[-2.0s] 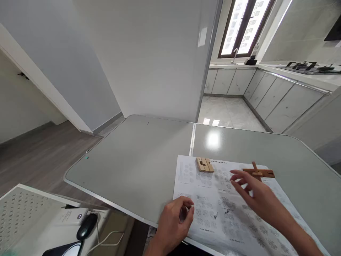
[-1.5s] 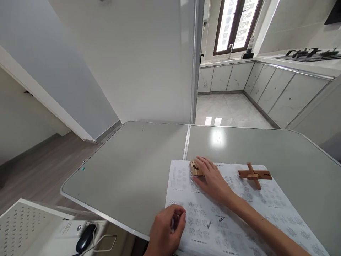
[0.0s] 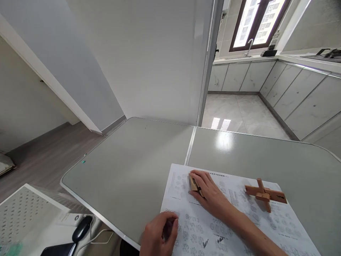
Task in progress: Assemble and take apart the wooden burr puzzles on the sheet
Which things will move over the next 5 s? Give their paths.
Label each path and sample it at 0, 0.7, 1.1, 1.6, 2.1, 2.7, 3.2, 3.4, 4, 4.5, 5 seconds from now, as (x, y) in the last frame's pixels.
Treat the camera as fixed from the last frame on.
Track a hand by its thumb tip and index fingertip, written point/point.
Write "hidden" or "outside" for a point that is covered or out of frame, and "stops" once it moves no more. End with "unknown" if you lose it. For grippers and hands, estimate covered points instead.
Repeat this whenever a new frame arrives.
light wooden notched puzzle piece: (193, 183) (194, 195) (189, 192) (193, 165) (197, 171) (204, 173) (213, 189) (213, 194) (212, 185) (206, 176) (210, 184)
light wooden notched puzzle piece: hidden (207, 201) (210, 196) (217, 184) (221, 186) (222, 185) (225, 193) (226, 188) (219, 209) (225, 197) (222, 189)
light wooden notched puzzle piece: (200, 190) (202, 202) (201, 195) (194, 214) stops
left hand: (178, 221)/(178, 221) (192, 214)/(193, 188) (198, 200)/(197, 180) (197, 172)/(194, 156) (202, 173)/(203, 164) (205, 177)/(207, 170) (214, 192)/(210, 173) (214, 191)/(213, 175) (213, 185)/(212, 192) (204, 175)/(206, 175) (213, 190)/(219, 187)
right hand: (193, 190)/(188, 176) (205, 213)/(200, 190) (209, 203)/(207, 191) (220, 190)/(218, 181) (225, 187)/(217, 184) (227, 188)/(216, 185) (225, 196)/(215, 195) (227, 190)/(216, 188) (219, 196)/(209, 204) (226, 188)/(218, 189) (218, 192)/(223, 197)

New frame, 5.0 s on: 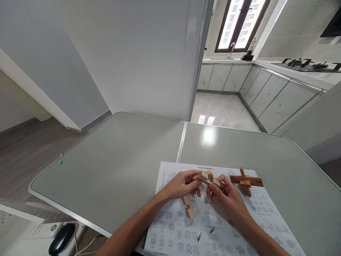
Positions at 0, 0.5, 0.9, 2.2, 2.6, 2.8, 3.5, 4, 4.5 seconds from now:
light wooden notched puzzle piece: (203, 176) (204, 182) (205, 182) (208, 190) (206, 188) (206, 189) (206, 191) (195, 172) (195, 171)
light wooden notched puzzle piece: (213, 181) (213, 184) (214, 184) (207, 184) (206, 183) (206, 183) (207, 184) (193, 166) (194, 166)
left hand: (205, 182)/(210, 179) (210, 197)/(205, 193) (211, 200)/(206, 196) (212, 212)/(212, 180) (212, 207)/(212, 182) (212, 206)/(211, 183) (211, 209)/(211, 182) (200, 179)/(194, 162) (200, 178)/(194, 162)
right hand: (209, 184)/(213, 188) (209, 187)/(213, 192) (211, 187)/(217, 197) (210, 185)/(213, 200) (210, 185)/(209, 193) (210, 185)/(207, 190) (210, 186)/(209, 195) (202, 203)/(201, 196) (196, 215)/(191, 210)

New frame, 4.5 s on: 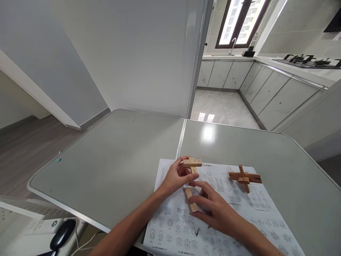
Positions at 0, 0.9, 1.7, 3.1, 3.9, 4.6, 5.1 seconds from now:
light wooden notched puzzle piece: (193, 169) (195, 170) (197, 172) (199, 176) (205, 179) (211, 185) (208, 185)
light wooden notched puzzle piece: (192, 163) (194, 163) (196, 166) (199, 168) (203, 174) (208, 182) (207, 179)
light wooden notched puzzle piece: (191, 201) (215, 177) (217, 178) (216, 180) (217, 180) (219, 185) (215, 185)
left hand: (199, 175)/(193, 160) (202, 179)/(194, 160) (204, 183)/(197, 161) (207, 190)/(200, 163) (210, 194)/(204, 167) (216, 200)/(213, 178) (214, 203)/(209, 173)
right hand: (194, 212)/(189, 206) (220, 177)/(209, 169) (217, 182)/(212, 177) (220, 183)/(207, 173) (223, 181)/(208, 174) (226, 185)/(209, 177) (217, 189)/(204, 178)

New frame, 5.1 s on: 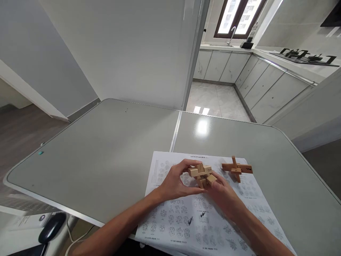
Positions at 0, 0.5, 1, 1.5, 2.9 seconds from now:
light wooden notched puzzle piece: (200, 171) (200, 171) (202, 174) (203, 179) (200, 176)
light wooden notched puzzle piece: (209, 178) (208, 177) (208, 179) (206, 184) (204, 179)
left hand: (207, 195)/(202, 165) (206, 192)/(201, 165) (205, 194)/(204, 169) (205, 194)/(207, 173) (201, 193)/(199, 162)
right hand: (210, 181)/(197, 171) (211, 180)/(197, 167) (210, 180)/(196, 171) (200, 188)/(198, 178) (209, 176)/(214, 192)

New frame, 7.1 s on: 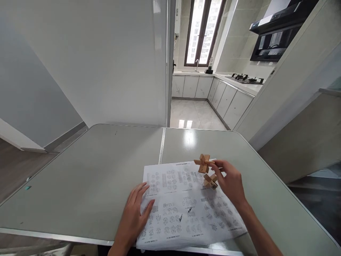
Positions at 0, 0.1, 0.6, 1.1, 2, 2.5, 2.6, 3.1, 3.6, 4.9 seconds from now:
reddish-brown wooden cross puzzle: (204, 164) (197, 173) (176, 216) (176, 216) (176, 217) (178, 222) (177, 222) (180, 225) (184, 222) (183, 227)
left hand: (151, 201)/(150, 187) (153, 203)/(152, 189) (179, 244)/(172, 193) (181, 242)/(174, 197) (180, 240)/(175, 201) (181, 240)/(180, 210) (181, 240)/(180, 210) (180, 238)/(183, 213) (188, 241)/(182, 212) (192, 242)/(181, 216)
right hand: (212, 165)/(211, 165) (206, 174)/(204, 173) (188, 218)/(183, 217) (186, 217)/(182, 215) (185, 215)/(180, 215) (189, 218)/(185, 218) (183, 222)/(184, 223) (188, 224)/(187, 224) (192, 221)/(191, 225) (190, 221)/(190, 220)

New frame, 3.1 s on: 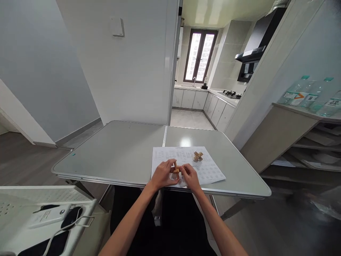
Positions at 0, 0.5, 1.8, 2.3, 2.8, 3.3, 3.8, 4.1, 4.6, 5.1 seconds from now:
left hand: (176, 178)/(178, 162) (181, 179)/(177, 162) (183, 179)/(177, 166) (183, 181)/(177, 160) (182, 177)/(177, 162) (185, 186)/(177, 162) (185, 185)/(177, 162) (184, 184)/(177, 161) (182, 182)/(179, 162) (181, 182)/(178, 163)
right hand: (180, 167)/(180, 171) (183, 165)/(183, 171) (182, 167)/(182, 171) (181, 168)/(181, 171) (180, 170)/(179, 169) (183, 176)/(183, 176) (183, 175)/(182, 175) (183, 175)/(183, 176) (185, 174)/(183, 172) (185, 173)/(184, 171)

